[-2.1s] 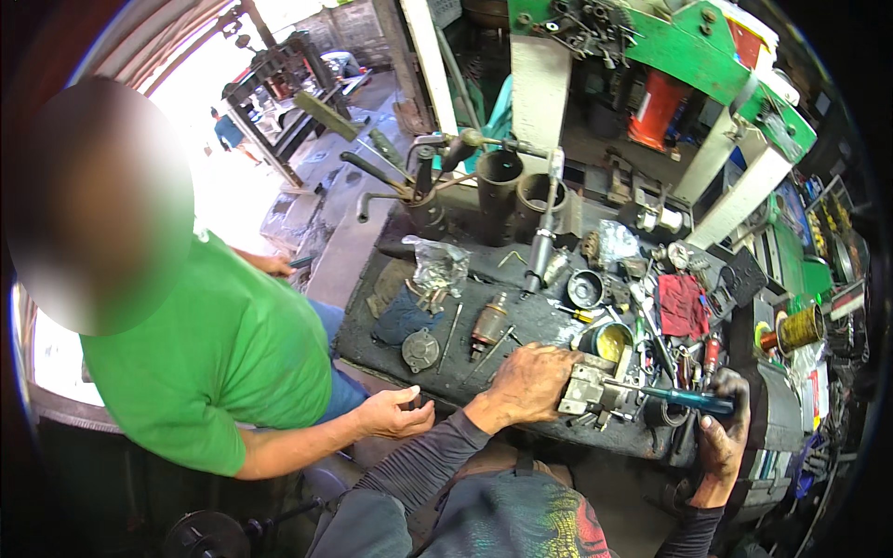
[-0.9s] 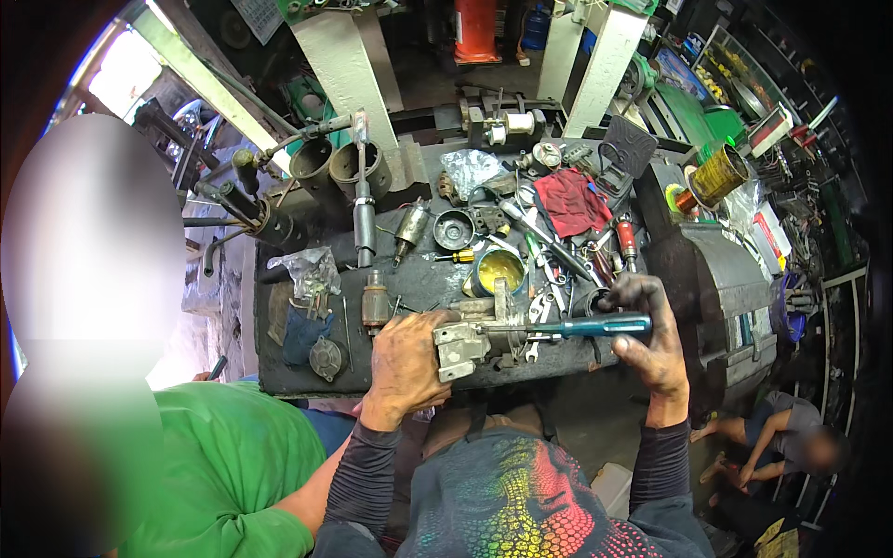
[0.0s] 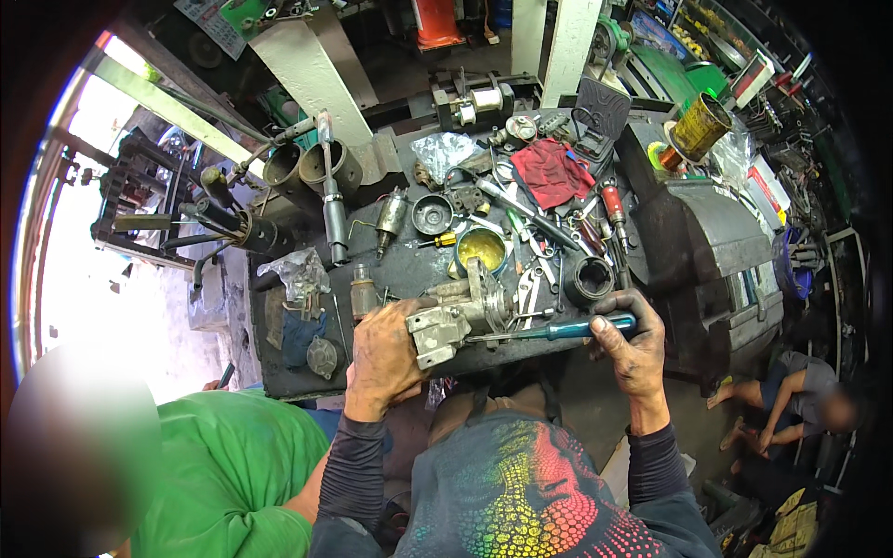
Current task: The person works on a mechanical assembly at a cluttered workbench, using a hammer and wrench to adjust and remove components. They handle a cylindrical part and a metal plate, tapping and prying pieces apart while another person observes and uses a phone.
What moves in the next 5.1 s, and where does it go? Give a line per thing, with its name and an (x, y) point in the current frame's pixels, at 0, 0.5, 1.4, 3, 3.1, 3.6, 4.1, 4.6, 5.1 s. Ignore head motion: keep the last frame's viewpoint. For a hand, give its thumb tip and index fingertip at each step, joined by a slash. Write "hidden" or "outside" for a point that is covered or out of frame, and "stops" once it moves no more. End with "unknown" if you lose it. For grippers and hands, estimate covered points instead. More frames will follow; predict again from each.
aluminium starter motor housing: (456, 318) (457, 321) (475, 316) (474, 323) (476, 320) (479, 325) (479, 318) (468, 328) (466, 327)
teal-handled nut driver: (561, 331) (558, 332) (566, 330) (567, 338) (566, 336) (585, 311) (564, 215) stops
cylindrical metal solenoid: hidden hidden hidden hidden hidden (430, 339) (431, 343) (429, 343) (413, 320)
left hand: (441, 344)/(429, 310) (441, 348)/(432, 308) (440, 339)/(439, 302) (441, 343)/(438, 307) (441, 343)/(440, 307) (457, 350)/(445, 307) (462, 351)/(447, 312) (460, 347)/(445, 321) (438, 332)/(411, 323)
right hand: (594, 321)/(602, 312) (592, 310)/(595, 320) (615, 324)/(618, 310) (611, 341)/(619, 317) (617, 336)/(621, 316) (631, 302)/(631, 290) (582, 220)/(601, 202) (479, 368)/(460, 314) (487, 367)/(467, 319)

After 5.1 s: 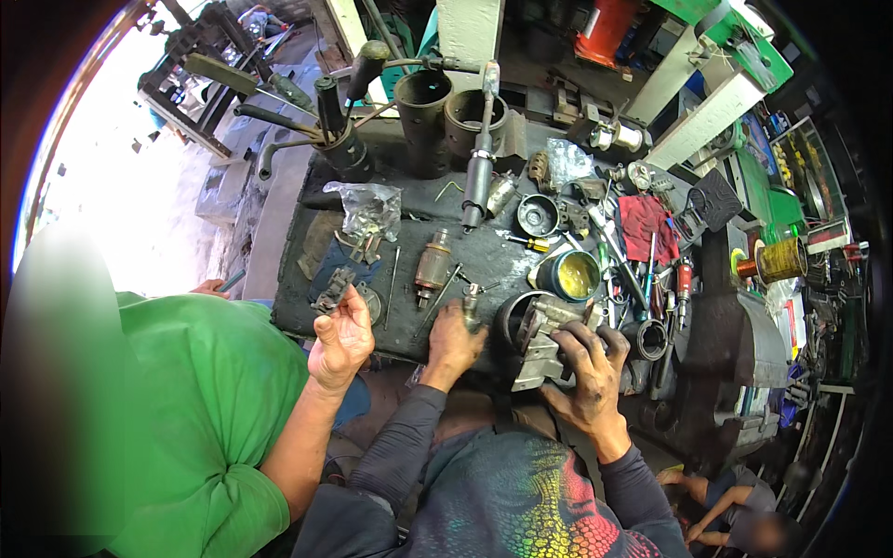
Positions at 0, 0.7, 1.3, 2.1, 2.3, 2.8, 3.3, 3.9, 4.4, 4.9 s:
aluminium starter motor housing: (547, 343) (548, 338) (548, 339) (549, 341) (567, 338) (630, 320) (588, 325) (583, 330) (564, 329) (564, 329)
round metal end cap: (370, 303) (360, 300) (346, 311) stops
left hand: (487, 327)/(462, 307) (368, 297)/(338, 287) (325, 316)/(353, 305) (417, 352)/(391, 320) (539, 374)/(531, 292) (588, 347)/(618, 290) (564, 350)/(599, 283) (562, 337)/(561, 285) (417, 371)/(420, 358) (414, 341)/(403, 315)
right hand: (546, 386)/(557, 337) (551, 386)/(558, 338) (550, 384)/(559, 335) (549, 381)/(559, 333) (567, 372)/(586, 320) (666, 323)/(644, 292) (601, 332)/(592, 321) (583, 401)/(576, 383) (434, 285)/(438, 278) (508, 376)/(503, 352)

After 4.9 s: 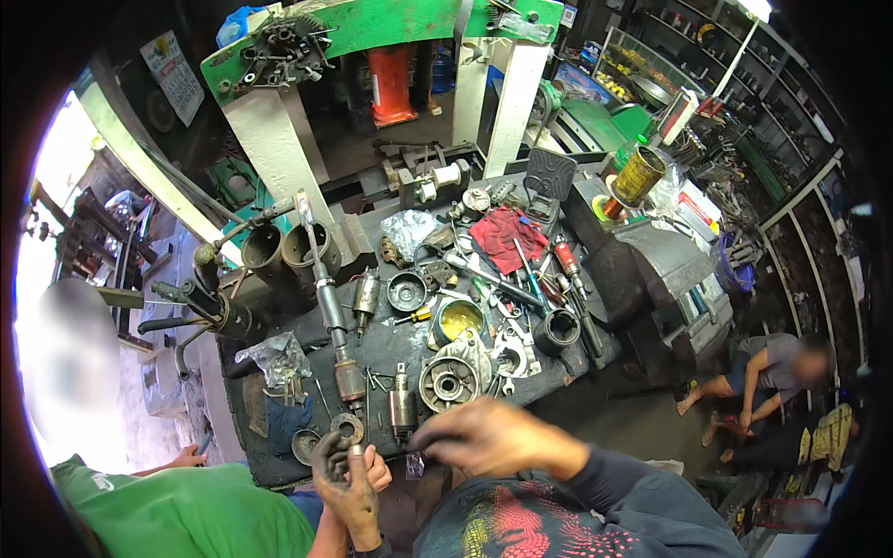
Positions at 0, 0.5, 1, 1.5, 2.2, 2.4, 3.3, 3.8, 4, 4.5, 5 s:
aluminium starter motor housing: (463, 377) (466, 371) (464, 371) (465, 365) (467, 374) (470, 374) (495, 367) stops
dark blue screwdriver with steel cap: hidden hidden hidden hidden (483, 356) (475, 348) (449, 352) (444, 362) (442, 366) (439, 372) (435, 377)
left hand: (361, 448)/(343, 432) (479, 403)/(422, 353) (481, 401)/(422, 350) (415, 460)/(384, 442) (460, 411)/(444, 351) (468, 405)/(454, 347) (476, 357)/(462, 337) (475, 361)/(469, 341) (478, 364)/(468, 346) (438, 378)/(430, 364) (461, 375)/(454, 372)
right hand: (437, 438)/(425, 422) (527, 287)/(533, 272) (528, 282)/(537, 268) (538, 253)/(551, 247) (498, 361)/(496, 338) (488, 352)/(483, 329) (455, 346)/(457, 324) (468, 327)/(474, 332) (462, 319)/(460, 324) (474, 279)/(458, 273) (496, 289)/(494, 279)

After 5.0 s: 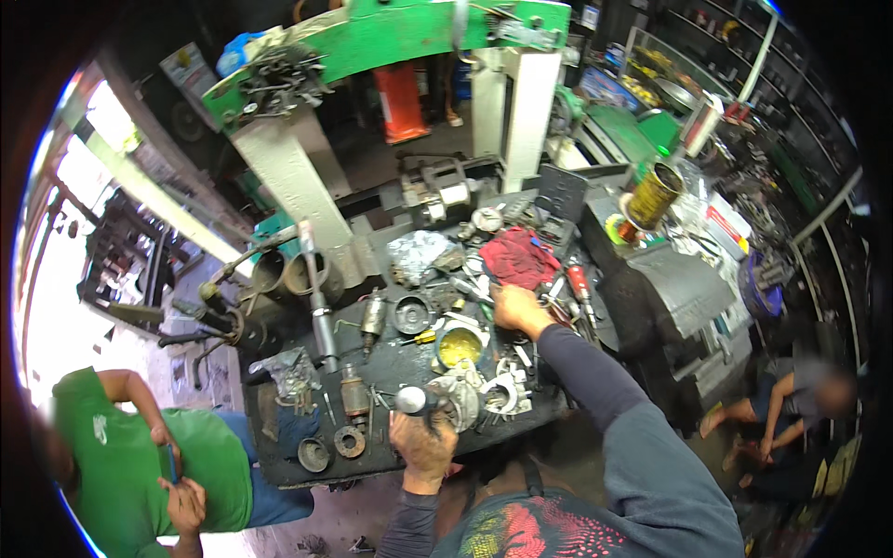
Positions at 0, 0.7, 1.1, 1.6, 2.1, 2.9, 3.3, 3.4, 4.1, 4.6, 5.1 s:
aluminium starter motor housing: (469, 398) (469, 398) (469, 398) (469, 398) (469, 398) (469, 398) (469, 398) (469, 398) (469, 398) (429, 390) (451, 409)
dark blue screwdriver with steel cap: (412, 402) hidden hidden (342, 396) (441, 368) (456, 368) (443, 373) (444, 367) (448, 380) (429, 395) (408, 396)
claw hammer with teal grip: hidden (748, 316) (691, 302) (726, 284) (803, 234) (567, 145) (419, 377) (452, 325) (520, 300) (431, 306) (431, 306)
left hand: (437, 402)/(431, 398) (405, 396)/(390, 390) (379, 405)/(357, 402) (403, 400)/(396, 393) (443, 393)/(428, 384) (445, 395)/(434, 382) (442, 392)/(431, 382) (440, 393)/(430, 383) (443, 400)/(428, 382) (466, 413)/(451, 386) (462, 396)/(443, 380)
right hand: (497, 310)/(496, 299) (796, 308)/(790, 307) (695, 311)/(698, 299) (713, 279)/(718, 273) (800, 286)/(789, 262) (454, 408)/(419, 366) (426, 407)/(376, 369) (446, 365)/(411, 322) (469, 288)/(465, 279) (376, 376)/(411, 402) (316, 436)/(341, 428)

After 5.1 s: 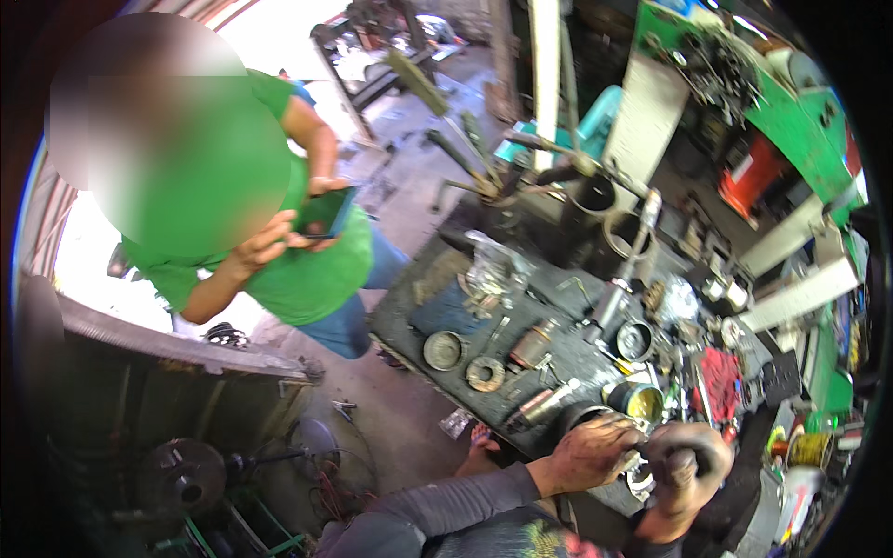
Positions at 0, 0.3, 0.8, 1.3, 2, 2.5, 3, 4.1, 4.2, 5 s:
aluminium starter motor housing: (628, 467) (632, 479) (619, 474) (624, 480) (626, 482) (629, 479) (624, 476) (625, 485) (628, 484) (620, 450)
dark blue screwdriver with steel cap: (650, 449) (669, 443) (642, 436) (634, 422) (636, 425) (638, 431) (632, 428) (657, 424) (660, 421) (647, 473)
left hand: (632, 459)/(639, 438) (639, 447)/(644, 424) (632, 444)/(642, 425) (633, 443)/(637, 421) (637, 439)/(644, 413) (638, 447)/(643, 416) (634, 440)/(643, 401) (644, 452)/(646, 420) (638, 450)/(647, 416) (620, 447)/(627, 432)
right hand: (677, 484)/(645, 462) (677, 462)/(694, 443) (651, 478)/(668, 443) (654, 458)/(664, 437) (658, 453)/(670, 421) (650, 459)/(660, 435) (665, 451)/(673, 429) (664, 453)/(691, 421) (663, 454)/(685, 425) (700, 493)/(690, 473)

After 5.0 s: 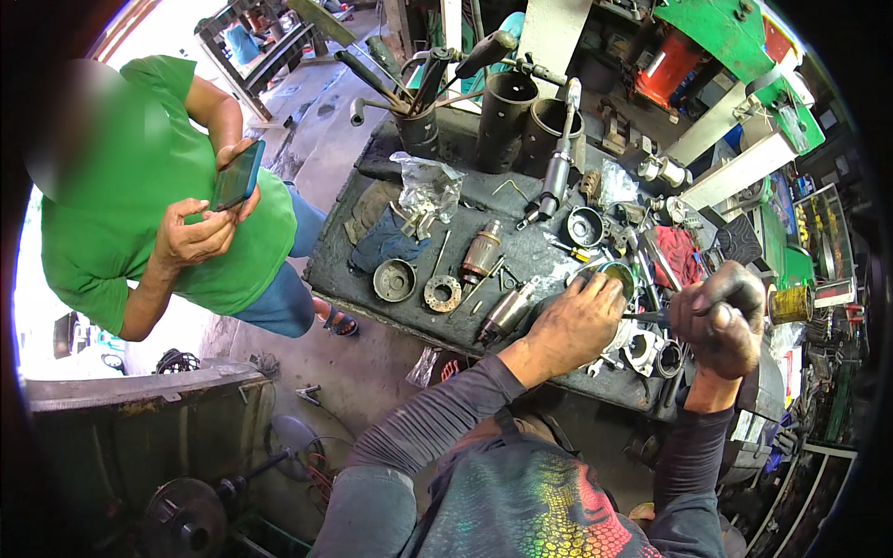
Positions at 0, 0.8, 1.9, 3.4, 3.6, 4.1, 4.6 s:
dark blue screwdriver with steel cap: (661, 319) (705, 363) (699, 368) (687, 319) (677, 322) (657, 333) (664, 333)
left hand: (609, 324)/(611, 307) (485, 302)/(481, 299) (557, 249)/(557, 239) (551, 270)/(556, 258) (549, 280)/(554, 269) (626, 356)/(642, 324) (616, 351)/(635, 318)
right hand: (727, 318)/(704, 308) (770, 329)/(755, 321) (750, 337)/(735, 339) (755, 310)/(724, 308) (744, 309)/(715, 308) (708, 317)/(671, 313) (660, 299)/(670, 278)

